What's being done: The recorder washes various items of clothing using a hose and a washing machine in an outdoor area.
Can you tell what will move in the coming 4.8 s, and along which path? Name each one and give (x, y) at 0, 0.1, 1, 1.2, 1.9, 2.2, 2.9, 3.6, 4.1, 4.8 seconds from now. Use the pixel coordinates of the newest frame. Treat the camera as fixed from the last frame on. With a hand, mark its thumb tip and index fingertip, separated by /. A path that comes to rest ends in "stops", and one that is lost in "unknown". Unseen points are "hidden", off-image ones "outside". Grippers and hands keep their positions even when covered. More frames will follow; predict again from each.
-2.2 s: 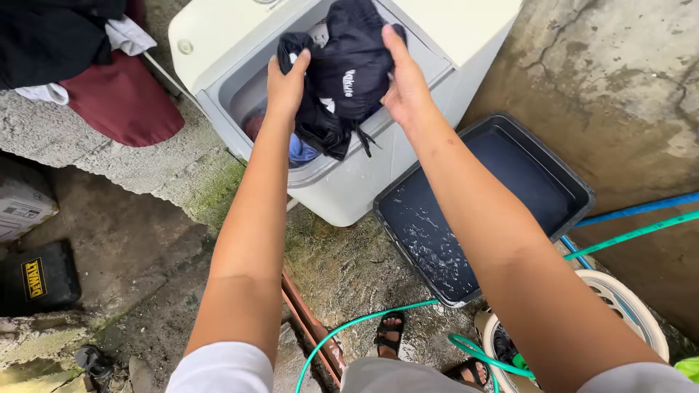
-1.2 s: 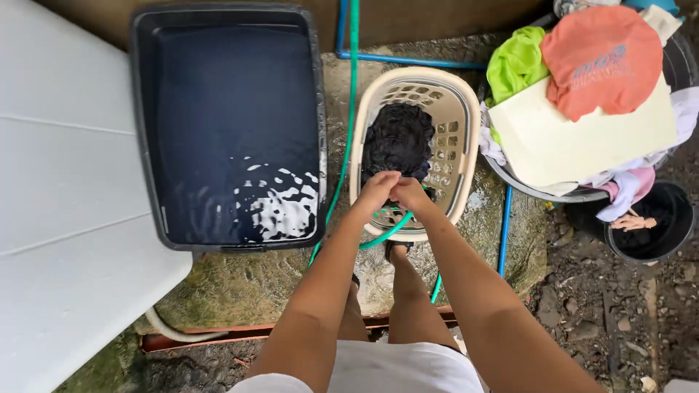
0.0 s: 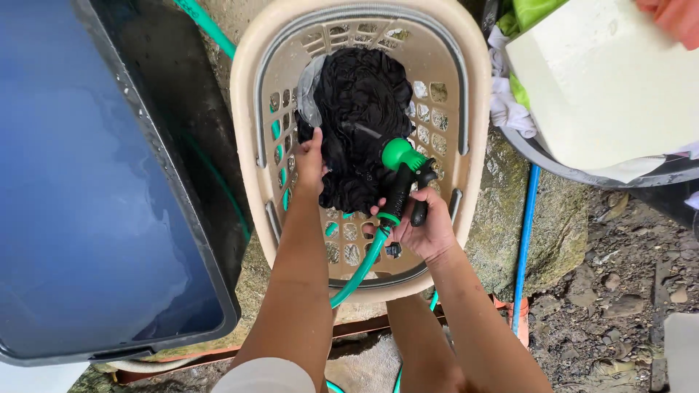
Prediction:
green and black hose spray nozzle: (404, 175) (406, 180) (425, 207) (429, 228) (395, 212) (372, 227) (388, 199) (397, 214) (405, 227) (405, 227)
large black garment with navy lining: (352, 126) (346, 127) hidden outside hidden outside outside hidden hidden hidden
left hand: (321, 136)/(322, 151) (332, 139)/(318, 151) (226, 119)/(258, 96) (220, 102)/(263, 93) (245, 141)/(269, 131) (264, 185)/(282, 174) (274, 157)/(290, 153) (251, 206)/(283, 172) (346, 226)/(320, 183) (224, 283)/(297, 227)
right hand: (415, 192)/(389, 191) (413, 188)/(392, 190) (419, 227)/(403, 228) (425, 257)/(413, 246) (377, 232)/(378, 235) (360, 247)/(363, 245) (382, 220)/(395, 211) (315, 199)/(311, 170) (304, 198)/(322, 158) (334, 177)/(314, 176)

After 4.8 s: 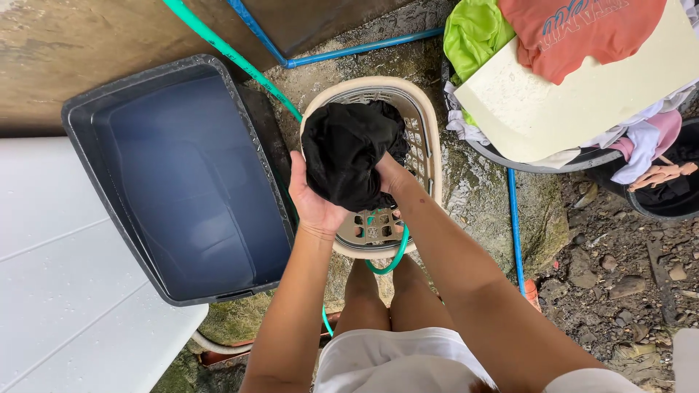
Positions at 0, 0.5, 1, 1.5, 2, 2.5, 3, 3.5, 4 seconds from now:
green and black hose spray nozzle: (400, 181) (400, 181) (403, 180) (394, 160) (377, 151) (403, 183) (387, 184) (385, 184) (382, 184)
large black garment with navy lining: (347, 151) (337, 148) (350, 155) (347, 158) (347, 146) (343, 148) (333, 136) (332, 137) (329, 145)
left hand: (306, 153)/(338, 134) (240, 156)/(260, 138) (351, 167)/(337, 168) (328, 165)/(324, 165) (374, 169)/(368, 158) (335, 134)/(335, 125) (312, 134)/(312, 123) (318, 139)/(311, 135) (319, 141)/(308, 148)
right hand: (354, 145)/(341, 150) (440, 146)/(439, 144) (402, 191)/(404, 203) (392, 197)/(389, 192) (387, 193)/(386, 175) (401, 188)/(400, 172) (380, 196)/(396, 161) (378, 194)/(393, 163) (375, 194)/(386, 164)

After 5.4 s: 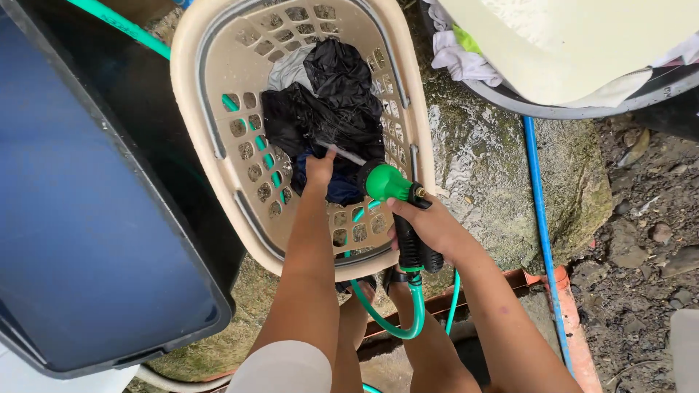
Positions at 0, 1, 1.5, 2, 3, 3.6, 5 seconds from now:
green and black hose spray nozzle: (400, 202) (442, 175) (470, 157) (428, 202) (398, 171) (400, 160) (387, 241)
large black garment with navy lining: (322, 136) (333, 163) (354, 146) (308, 118) (310, 117) (319, 114) (282, 107)
left hand: (333, 146)/(315, 147) (326, 166)/(322, 131) (313, 112)/(347, 111) (261, 97)/(291, 92) (301, 115)/(292, 95) (308, 107)/(305, 94) (174, 193)/(103, 159)
right hand: (389, 201)/(391, 207) (420, 195)/(411, 171) (441, 179)/(442, 163) (423, 225)/(422, 205) (389, 184)/(394, 179) (391, 174)/(395, 168) (461, 128)/(464, 125)

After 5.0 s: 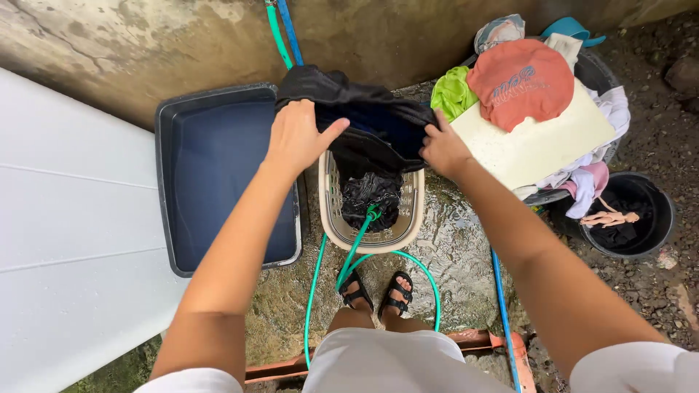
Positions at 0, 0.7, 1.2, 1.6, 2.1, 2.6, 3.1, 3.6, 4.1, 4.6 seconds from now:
large black garment with navy lining: (360, 115) (388, 126) (437, 95) (430, 166) (414, 150) (433, 145) (144, 173) outside outside hidden
left hand: (338, 113)/(317, 105) (385, 109)/(380, 66) (377, 110)/(360, 82) (428, 171)/(439, 153) (388, 137)/(401, 141) (401, 126)/(408, 119) (85, 226)/(99, 198) (69, 192)/(75, 176) (347, 161)/(349, 162) (386, 220)/(383, 219)
right hand: (430, 157)/(432, 158) (390, 83)/(403, 72) (524, 75)/(533, 54) (448, 140)/(412, 140) (436, 123)/(430, 119) (452, 123)/(444, 123) (122, 112)/(127, 144) outside/(4, 170) (343, 135)/(335, 137) (410, 204)/(411, 212)

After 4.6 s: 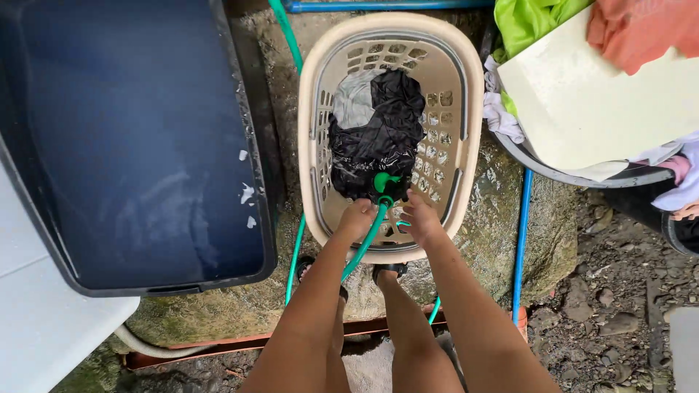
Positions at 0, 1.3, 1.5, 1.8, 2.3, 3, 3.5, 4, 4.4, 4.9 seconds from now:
green and black hose spray nozzle: (386, 186) (440, 165) (444, 169) (433, 177) (426, 164) (443, 176) (424, 186) (401, 192) (432, 173) (418, 181)
small black garment: (388, 118) (380, 109) (379, 42) (350, 78) (366, 89) (331, 73) (332, 135) (352, 112) (363, 108) (361, 105)
left hand: (374, 210)/(369, 205) (377, 83)/(371, 91) outside (348, 21)/(347, 12) (359, 62)/(368, 48) (284, 10)/outside (283, 173)/(282, 170) (313, 147)/(311, 132) (322, 137)/(325, 130) (343, 98)/(338, 60)
right hand: (410, 192)/(409, 195) (432, 182)/(431, 177) (437, 182)/(434, 178) (436, 185)/(430, 189) (437, 170)/(423, 179) (449, 174)/(431, 182) (436, 184)/(419, 198) (417, 191)/(402, 205) (439, 171)/(422, 184) (414, 175)/(426, 162)

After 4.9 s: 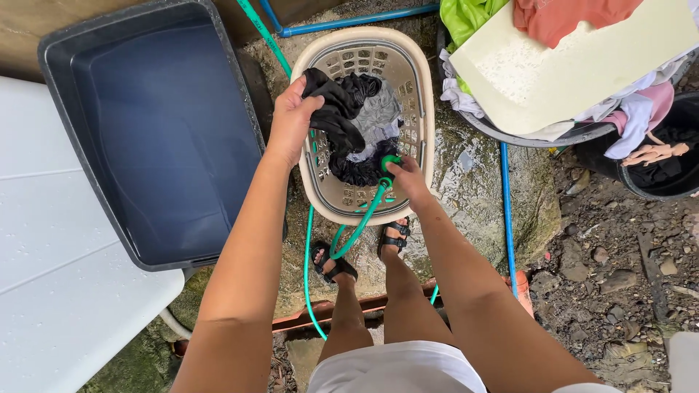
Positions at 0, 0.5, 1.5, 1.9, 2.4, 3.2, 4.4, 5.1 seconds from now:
green and black hose spray nozzle: (390, 168) (377, 177) (377, 177) (377, 177) (377, 177) (386, 141) (373, 82) (377, 79)
small black garment: (337, 106) (349, 113) (399, 187) (361, 190) (352, 193) (329, 143) (321, 125) (317, 126)
left hand: (322, 99)/(319, 74) (296, 90)/(294, 81) (400, 218)/(420, 199) (295, 176)/(323, 159) (328, 171)/(323, 169) (330, 135)/(315, 128) (294, 101)/(302, 112) (281, 106)/(300, 109)
right hand: (388, 164)/(399, 156) (403, 123)/(386, 92) (428, 159)/(413, 159) (398, 172)/(376, 169) (397, 189)/(390, 200) (393, 172)/(393, 175) (390, 107)/(400, 92) (392, 105)/(403, 91)

